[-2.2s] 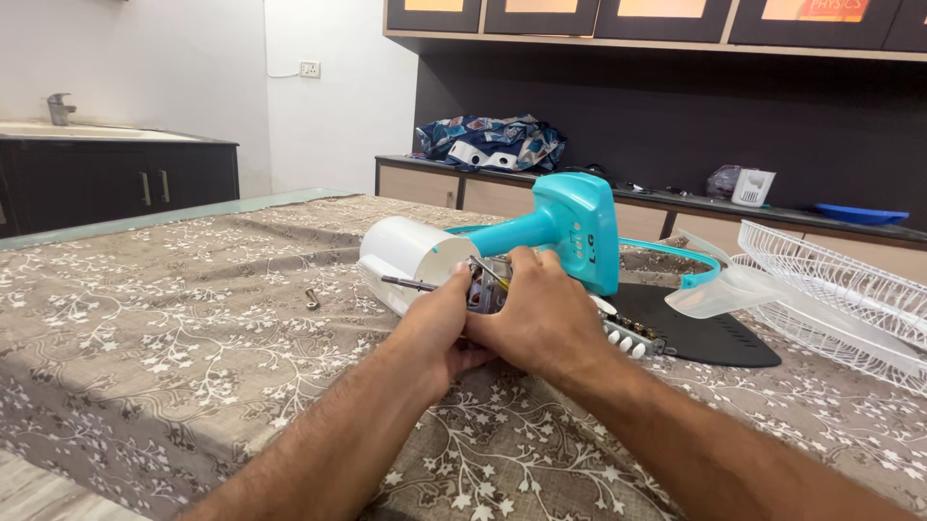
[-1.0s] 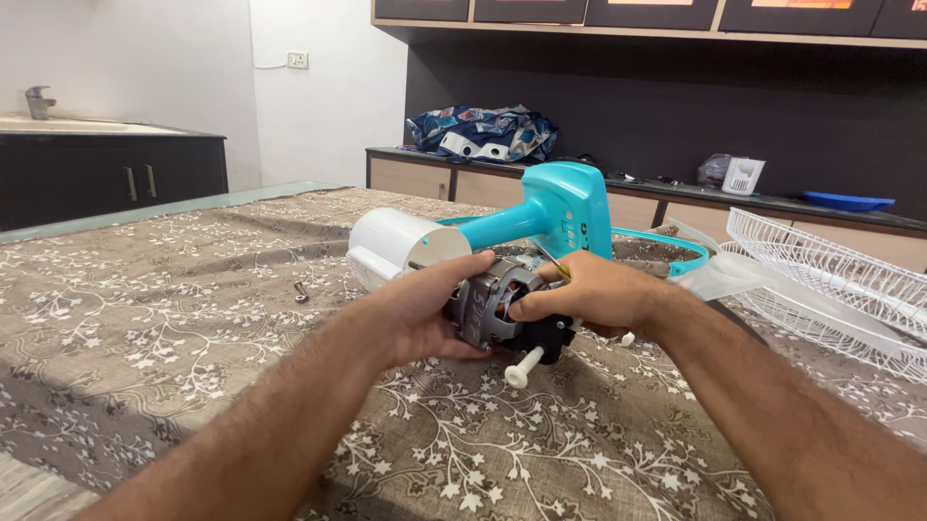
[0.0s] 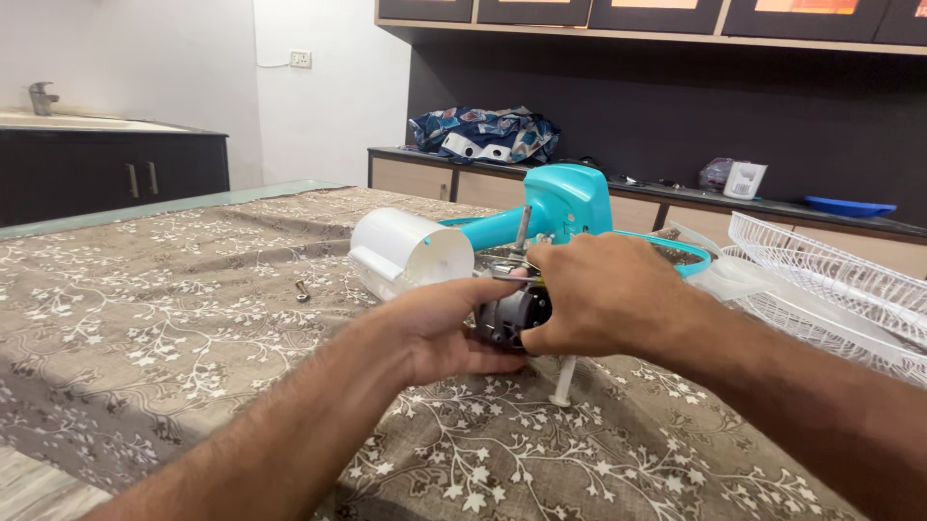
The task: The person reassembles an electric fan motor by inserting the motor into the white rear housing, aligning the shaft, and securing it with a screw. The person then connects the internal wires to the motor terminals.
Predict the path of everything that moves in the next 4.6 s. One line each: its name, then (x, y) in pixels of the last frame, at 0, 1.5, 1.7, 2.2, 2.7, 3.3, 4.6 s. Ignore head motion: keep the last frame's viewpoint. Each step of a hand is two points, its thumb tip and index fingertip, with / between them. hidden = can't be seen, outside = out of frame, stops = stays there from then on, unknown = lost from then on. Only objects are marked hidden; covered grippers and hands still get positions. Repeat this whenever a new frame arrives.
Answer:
grey metal fan motor: (511, 311) (536, 315) (528, 319) (486, 306) (483, 302) (469, 302) (506, 330)
white rear motor housing: (408, 256) (408, 256) (408, 256) (408, 267) (406, 265) (398, 269) (423, 286)
yellow-handled screwdriver: (530, 279) (584, 291) (568, 289) (517, 275) (509, 274) (500, 266) (536, 300)
left hand: (518, 274)/(522, 302) (444, 320)/(452, 312) (405, 265)/(406, 265) (437, 220)/(408, 235) (448, 228)/(425, 231) (464, 251)/(465, 240) (528, 250)/(520, 246)
right hand: (537, 344)/(562, 284) (522, 336)/(536, 333) (520, 340)/(556, 346) (477, 322)/(526, 305) (470, 325)/(506, 300) (461, 321)/(504, 315) (496, 363)/(528, 312)

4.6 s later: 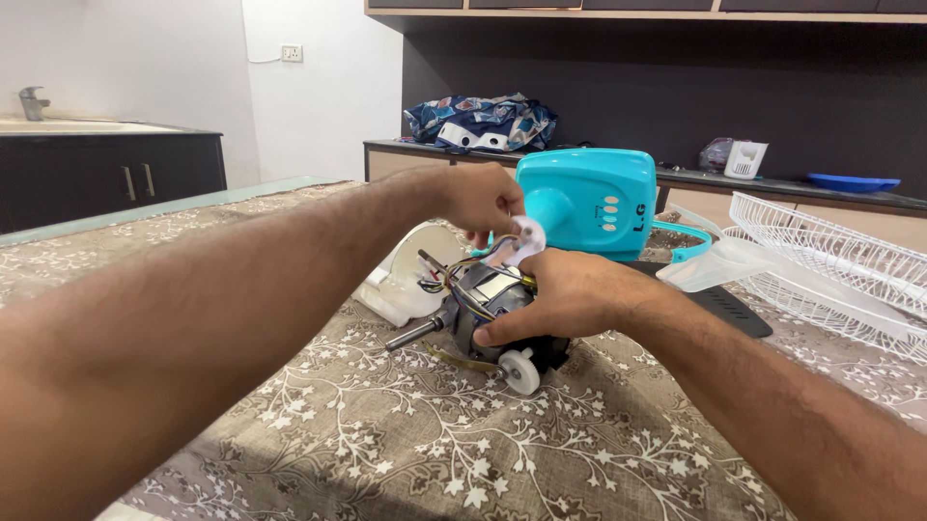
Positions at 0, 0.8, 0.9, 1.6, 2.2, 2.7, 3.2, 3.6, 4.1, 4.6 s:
grey metal fan motor: (495, 313) (497, 311) (496, 311) (503, 307) (542, 307) (557, 299) (559, 301) (559, 303) (564, 309) (538, 299)
yellow-handled screwdriver: (524, 281) (523, 282) (522, 283) (531, 279) (571, 276) (591, 269) (590, 268) (588, 270) (608, 258) (629, 245)
white plastic neck joint with wires: (526, 239) (503, 235) (480, 241) (467, 231) (465, 238) (465, 253) (437, 290) (442, 297) (451, 323) (485, 334)
left hand: (517, 232)/(509, 228) (487, 229)/(494, 217) (469, 232)/(482, 216) (451, 215)/(465, 205) (452, 220)/(463, 215) (441, 244)/(467, 221) (413, 291)/(431, 261) (419, 311)/(440, 269) (431, 346)/(422, 315) (506, 298)/(475, 302)
right hand: (484, 346)/(518, 294) (477, 333)/(528, 295) (474, 330)/(519, 282) (483, 319)/(548, 310) (529, 325)/(584, 318) (547, 304)/(612, 311) (549, 304)/(617, 319) (544, 302)/(618, 326) (554, 292)/(605, 344) (579, 260)/(613, 299)

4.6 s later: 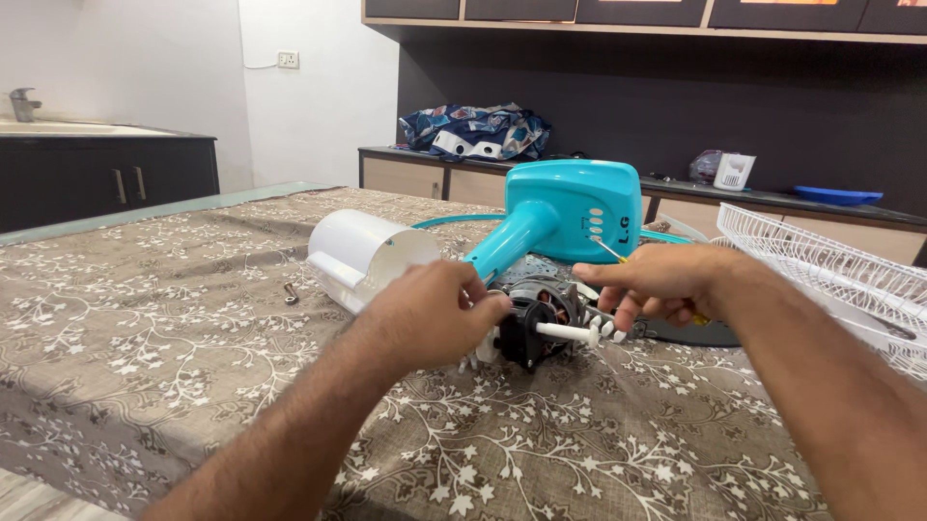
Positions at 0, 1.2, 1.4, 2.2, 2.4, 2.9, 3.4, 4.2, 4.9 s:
grey metal fan motor: (536, 314) (537, 318) (533, 315) (535, 313) (520, 313) (520, 317) (511, 290) (523, 283) (501, 282)
white rear motor housing: (371, 259) (371, 259) (371, 259) (371, 259) (371, 259) (371, 259) (371, 259) (371, 259) (379, 283)
yellow-handled screwdriver: (626, 262) (615, 314) (610, 309) (604, 312) (606, 306) (612, 313) (609, 303) (583, 291) hidden
white plastic neck joint with wires: (484, 349) hidden hidden hidden hidden hidden hidden (450, 314) (450, 314)
left hand: (505, 313)/(474, 316) (500, 349)/(489, 304) (500, 344)/(491, 295) (498, 339)/(481, 272) (496, 306)/(471, 283) (496, 331)/(468, 317) (483, 296)/(471, 303) (485, 282)/(488, 264) (401, 280)/(381, 216)
right hand: (577, 276)/(610, 314) (556, 271)/(588, 333) (557, 272)/(583, 321) (557, 265)/(581, 327) (570, 254)/(583, 320) (575, 268)/(569, 319) (578, 259)/(567, 289) (547, 292)/(538, 298) (504, 323)/(525, 253)

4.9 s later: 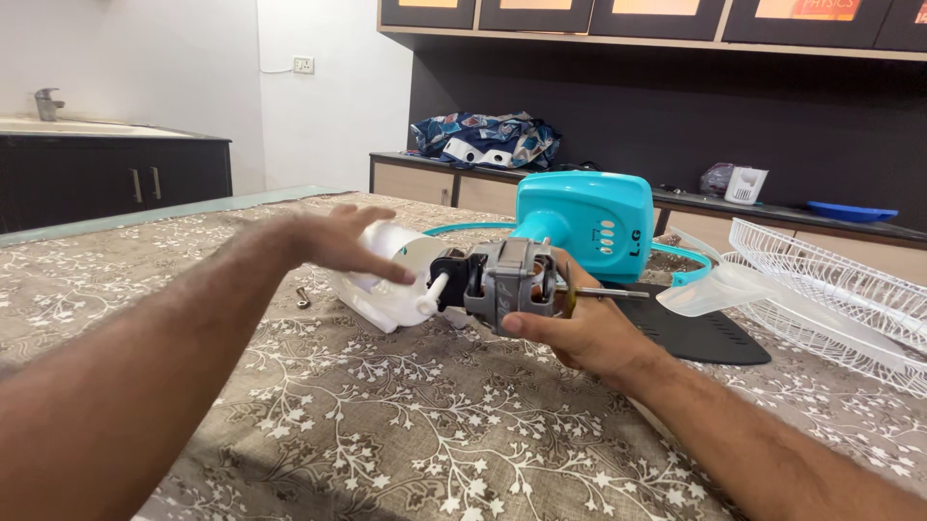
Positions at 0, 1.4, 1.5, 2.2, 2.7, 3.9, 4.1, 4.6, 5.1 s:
grey metal fan motor: (507, 284) (561, 218) (564, 207) (568, 224) (502, 270) (513, 315) (512, 317) (503, 299) (503, 305)
white rear motor housing: (388, 281) (416, 262) (422, 262) (429, 261) (423, 279) (442, 289) (444, 289) (432, 286) (434, 287)
yellow-handled screwdriver: hidden (586, 293) (584, 286) hidden hidden (613, 302) (573, 320) (570, 306) (567, 312)
white plastic neck joint with wires: (452, 316) (489, 277) (501, 287) (542, 292) hidden hidden hidden hidden hidden
left hand: (408, 280)/(390, 217) (438, 209)/(411, 232) (448, 214)/(412, 234) (446, 206)/(419, 233) (479, 227)/(457, 234) (487, 258)/(443, 235) (478, 249)/(439, 234) (460, 241)/(428, 238) (448, 240)/(417, 234)
right hand: (509, 324)/(532, 256) (579, 230)/(546, 242) (585, 223)/(540, 238) (542, 265)/(580, 213) (491, 306)/(522, 239) (575, 329)/(576, 323) (554, 348)/(581, 367) (543, 322)/(563, 345) (541, 327)/(565, 351)

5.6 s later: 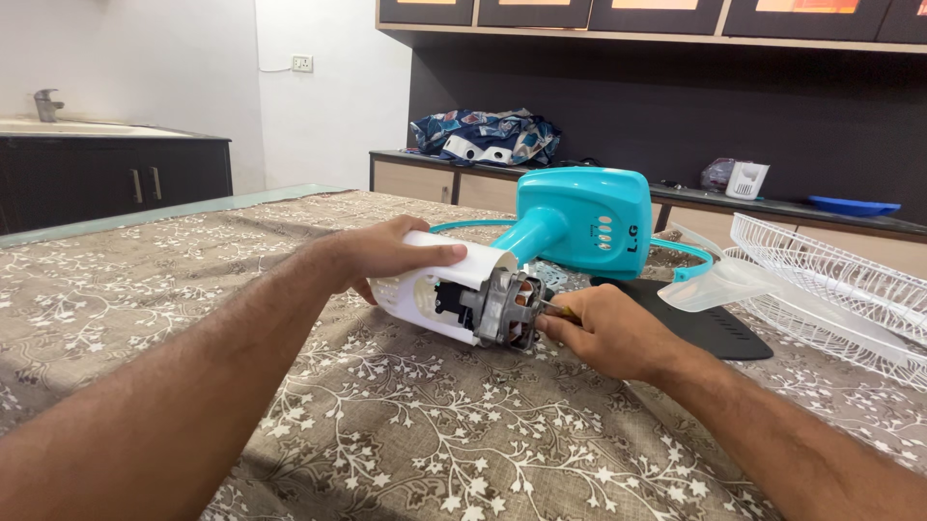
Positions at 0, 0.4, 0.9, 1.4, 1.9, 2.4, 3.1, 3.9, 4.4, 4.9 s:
grey metal fan motor: (501, 305) (513, 306) (561, 260) (587, 217) (581, 231) (571, 280) (601, 242) (573, 276) (549, 293) (516, 310)
white rear motor housing: (435, 285) (429, 286) (400, 277) (400, 277) (400, 277) (400, 277) (400, 277) (400, 277) (400, 277) (410, 285)
yellow-handled screwdriver: (565, 311) (584, 302) (647, 264) (669, 235) (659, 247) (648, 276) (685, 256) (652, 273) (628, 289) (593, 305)
white plastic neck joint with wires: hidden hidden (505, 294) (503, 296) (497, 303) (493, 349) (521, 327) (496, 379) (489, 363) (470, 377)
left hand: (459, 249)/(420, 233) (445, 249)/(413, 233) (453, 223)/(437, 192) (559, 229)/(514, 209) (565, 213)/(516, 236) (550, 259)/(530, 290) (494, 339)/(507, 292) (490, 369)/(498, 345) (450, 232)/(434, 218) (425, 279)/(386, 225)
right hand: (543, 325)/(568, 347) (554, 321)/(571, 350) (613, 267)/(623, 308) (639, 232)/(641, 267) (628, 247)/(632, 283) (616, 282)/(621, 317) (652, 257)/(657, 289) (621, 280)/(637, 313) (598, 297)/(611, 330) (565, 312)/(582, 350)

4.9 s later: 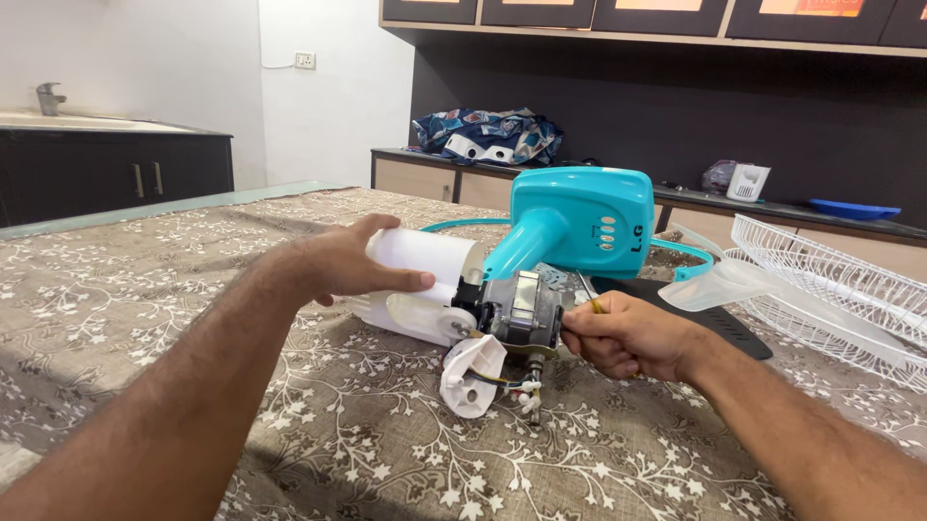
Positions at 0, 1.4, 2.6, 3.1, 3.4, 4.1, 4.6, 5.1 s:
grey metal fan motor: (519, 310) (585, 223) (583, 238) (575, 251) (569, 253) (533, 282) (509, 304) (498, 275)
white rear motor housing: (414, 284) (396, 282) (396, 282) (396, 282) (396, 282) (396, 282) (404, 280) (412, 267)
yellow-handled screwdriver: (595, 305) (671, 242) (669, 252) (664, 255) (662, 252) (620, 279) (594, 294) (577, 288)
white plastic neck joint with wires: (472, 376) hidden hidden hidden hidden (478, 328) stops
left hand: (428, 278)/(389, 224) (562, 306)/(528, 286) (562, 300)/(552, 307) (548, 302)/(555, 319) (566, 331)/(550, 366) (471, 188)/(438, 202) (450, 256)/(411, 225) (446, 224)/(413, 226)
right hand: (567, 312)/(584, 350) (633, 241)/(636, 272) (631, 252)/(634, 281) (625, 260)/(633, 292) (622, 258)/(633, 292) (579, 301)/(602, 317) (557, 317)/(572, 325) (546, 301)/(559, 306)

